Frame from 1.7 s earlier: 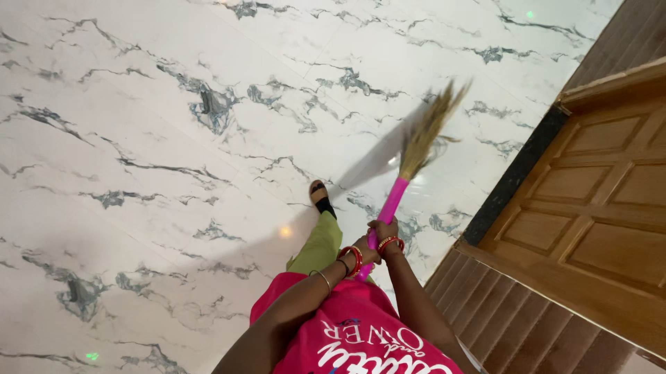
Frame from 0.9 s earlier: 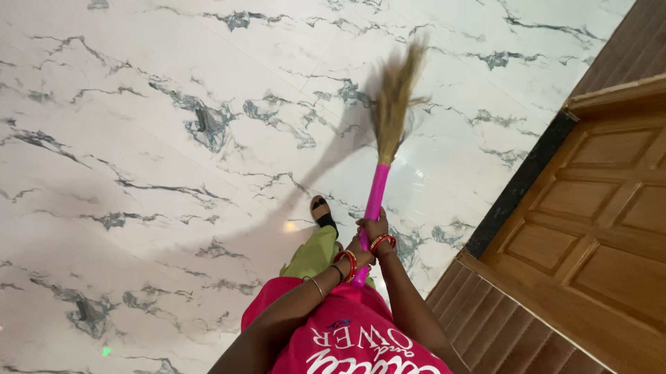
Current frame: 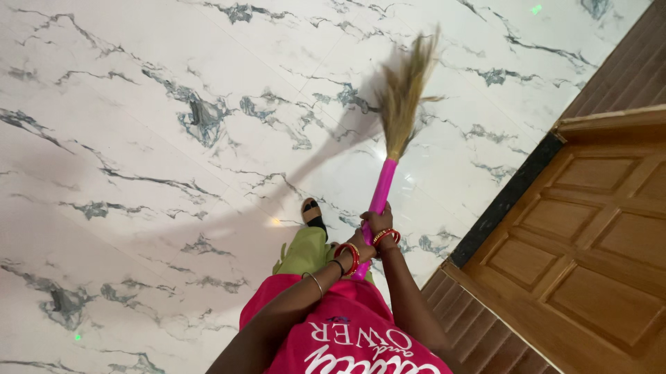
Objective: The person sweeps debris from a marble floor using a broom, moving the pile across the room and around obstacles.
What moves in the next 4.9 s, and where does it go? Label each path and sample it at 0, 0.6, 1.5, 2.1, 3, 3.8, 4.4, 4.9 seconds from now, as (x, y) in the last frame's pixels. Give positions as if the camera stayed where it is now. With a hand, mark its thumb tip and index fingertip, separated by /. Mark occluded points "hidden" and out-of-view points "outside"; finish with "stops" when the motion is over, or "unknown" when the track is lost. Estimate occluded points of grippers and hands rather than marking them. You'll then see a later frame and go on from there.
grass broom with pink handle: (392, 159) (422, 192) (474, 168) (515, 178) (525, 133) (521, 82) (530, 54) (535, 49)
left hand: (376, 253)/(365, 234) (415, 261)/(409, 261) (467, 242)/(453, 236) (479, 234)/(466, 229) (496, 196)/(490, 191) (505, 155)/(491, 147) (520, 140)/(502, 129) (552, 125)/(536, 121)
right hand: (364, 215)/(376, 203) (399, 225)/(402, 222) (452, 199)/(451, 198) (476, 197)/(475, 197) (485, 160)/(487, 161) (483, 128)/(491, 123) (499, 110)/(505, 100) (528, 93)/(528, 85)

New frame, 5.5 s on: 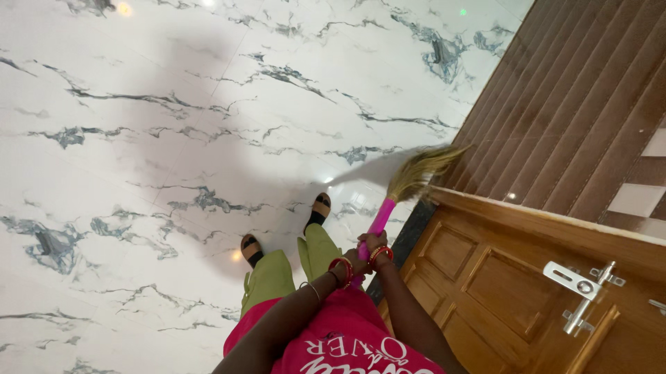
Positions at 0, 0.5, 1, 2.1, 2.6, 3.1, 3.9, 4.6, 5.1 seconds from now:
grass broom with pink handle: (390, 201) (369, 146) (362, 164) (376, 85) (402, 88) (454, 25) outside outside outside
left hand: (372, 272)/(367, 268) (377, 241)/(362, 230) (381, 237)/(371, 234) (403, 170)/(388, 167) (415, 159)/(407, 164) (450, 115)/(437, 109) (485, 77)/(460, 74) (485, 30)/(461, 41) outside
right hand: (359, 235)/(371, 229) (355, 212)/(369, 189) (355, 211)/(362, 199) (375, 147)/(384, 128) (390, 134)/(397, 123) (428, 90)/(442, 73) (459, 49)/(466, 31) (445, 27)/(442, 11) outside

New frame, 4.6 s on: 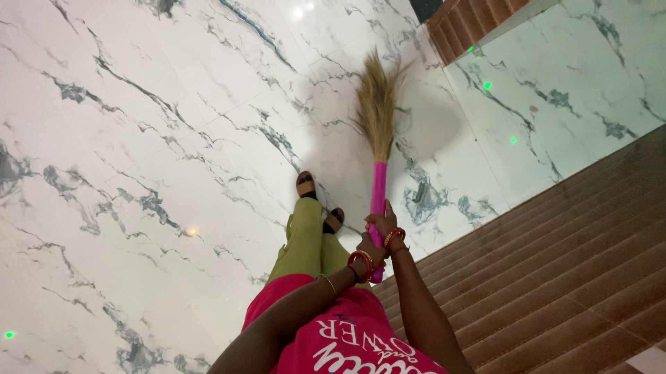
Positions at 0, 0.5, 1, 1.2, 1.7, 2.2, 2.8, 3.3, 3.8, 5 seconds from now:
grass broom with pink handle: (381, 161) (387, 146) (385, 71) (391, 78) (355, 8) (393, 9) outside outside outside outside
left hand: (389, 249)/(373, 240) (392, 213)/(388, 216) (391, 164)/(377, 155) (395, 151)/(391, 153) (404, 90)/(386, 87) (437, 62)/(431, 68) (433, 10)/(420, 15) outside outside outside
right hand: (369, 219)/(383, 199) (369, 186)/(379, 176) (372, 137)/(387, 117) (372, 125)/(384, 114) (372, 74)/(376, 53) (398, 52)/(402, 42) (398, 2)/outside outside outside outside

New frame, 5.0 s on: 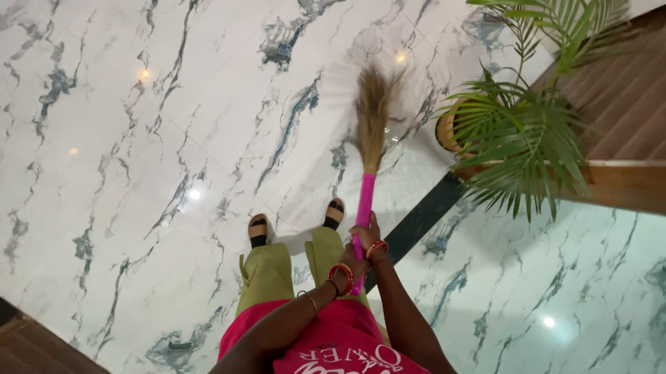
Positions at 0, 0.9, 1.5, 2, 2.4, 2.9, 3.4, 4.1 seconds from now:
grass broom with pink handle: (369, 173) (364, 179) (334, 214) (363, 220) (362, 187) (367, 245) (390, 184) (361, 197)
left hand: (367, 265)/(357, 249) (379, 265)/(364, 255) (366, 281)/(355, 273) (388, 283)/(383, 281) (430, 257)/(408, 255) (472, 242)/(474, 241) (465, 236)/(464, 232) (429, 225)/(431, 222)
right hand: (351, 230)/(366, 209) (355, 234)/(363, 217) (333, 255)/(337, 247) (355, 256)/(361, 248) (388, 241)/(386, 217) (429, 256)/(402, 233) (430, 228)/(421, 196) (396, 226)/(387, 207)

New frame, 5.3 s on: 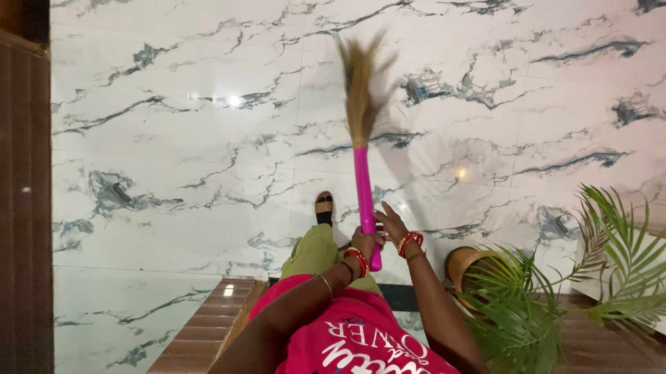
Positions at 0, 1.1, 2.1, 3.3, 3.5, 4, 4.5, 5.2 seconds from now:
grass broom with pink handle: (360, 149) (315, 106) (328, 120) (349, 109) (376, 71) (352, 70) (377, 5) outside
left hand: (378, 234)/(376, 229) (352, 162)/(353, 168) (369, 174)/(369, 179) (380, 154)/(378, 160) (399, 133)/(390, 134) (391, 118)/(384, 125) (397, 76)/(383, 78) (368, 57)/(357, 59)
right hand: (372, 213)/(380, 204) (347, 200)/(356, 189) (365, 207)/(366, 202) (372, 185)/(373, 182) (385, 168)/(386, 160) (390, 143)/(390, 142) (383, 105)/(383, 99) (349, 70)/(348, 74)

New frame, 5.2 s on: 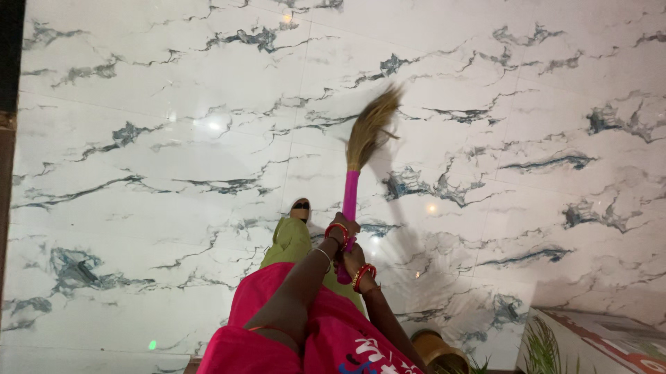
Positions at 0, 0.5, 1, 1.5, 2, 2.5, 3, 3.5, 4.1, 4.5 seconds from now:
grass broom with pink handle: (353, 171) (277, 162) (369, 140) (295, 115) (385, 67) (358, 59) (422, 59) (406, 67) outside (396, 4)
left hand: (356, 227)/(346, 220) (322, 204)/(308, 205) (363, 205)/(353, 194) (334, 158)/(320, 160) (391, 134)/(380, 127) (383, 109)/(372, 113) (415, 126)/(403, 122) (407, 128)/(402, 128) (392, 63)/(380, 60) (394, 62)/(387, 64)
right hand: (338, 250)/(337, 252) (321, 240)/(324, 234) (339, 230)/(344, 225) (334, 187)/(334, 186) (373, 159)/(371, 159) (376, 134)/(373, 137) (389, 136)/(391, 139) (390, 132)/(389, 137) (371, 79)/(377, 78) (376, 57)/(375, 64)

